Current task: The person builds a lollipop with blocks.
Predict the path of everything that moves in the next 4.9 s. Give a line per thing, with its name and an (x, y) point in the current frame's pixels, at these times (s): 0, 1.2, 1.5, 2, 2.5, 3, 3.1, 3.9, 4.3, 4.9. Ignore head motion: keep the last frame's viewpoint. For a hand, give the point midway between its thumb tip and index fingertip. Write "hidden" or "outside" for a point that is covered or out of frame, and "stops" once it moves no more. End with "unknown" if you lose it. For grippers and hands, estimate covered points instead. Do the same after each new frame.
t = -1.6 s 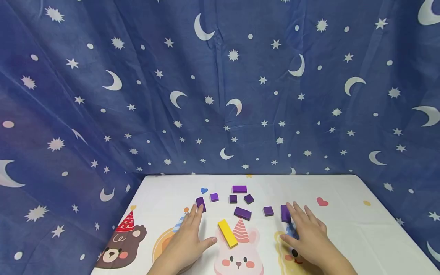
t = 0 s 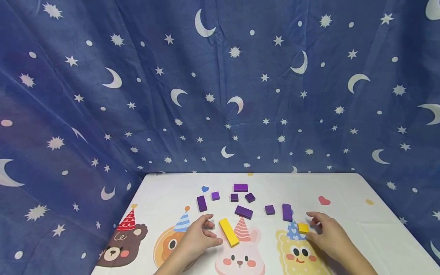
long yellow block: (229, 231) (229, 232) (229, 231) (229, 231) (228, 230) (229, 232) (229, 232) (233, 236) (237, 241) (242, 247)
small yellow cube: (303, 228) (303, 228) (303, 228) (303, 228) (303, 227) (299, 225) (298, 225) (278, 223) (266, 223) (253, 225)
left hand: (217, 228) (227, 231) (227, 232) (227, 233) (226, 233) (227, 234) (227, 234) (232, 238) (236, 242) (241, 250)
right hand: (305, 224) (303, 226) (303, 228) (303, 229) (304, 229) (300, 227) (299, 227) (279, 224) (268, 224) (254, 227)

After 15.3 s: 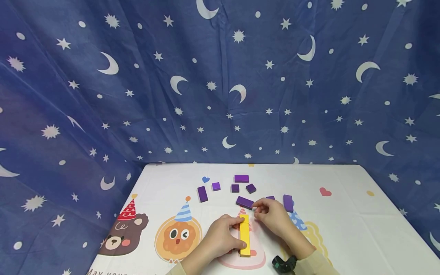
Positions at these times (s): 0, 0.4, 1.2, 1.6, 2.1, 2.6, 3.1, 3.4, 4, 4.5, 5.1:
right hand: (252, 211) (253, 207) (252, 202) (250, 203) (250, 206) (248, 205) (248, 205) (248, 205) (247, 211) stops

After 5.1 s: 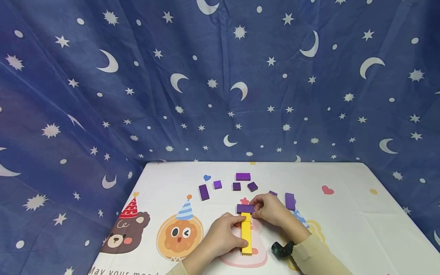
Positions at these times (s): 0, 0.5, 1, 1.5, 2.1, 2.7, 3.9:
left hand: (246, 231) (246, 231) (246, 231) (246, 230) (247, 230) (246, 228) (240, 221)

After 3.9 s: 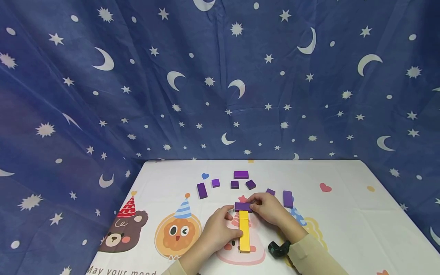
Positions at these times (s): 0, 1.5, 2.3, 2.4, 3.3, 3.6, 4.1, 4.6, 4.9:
right hand: (247, 205) (246, 205) (247, 205) (247, 205) (247, 205) (246, 204) (248, 202) (254, 200) (259, 199)

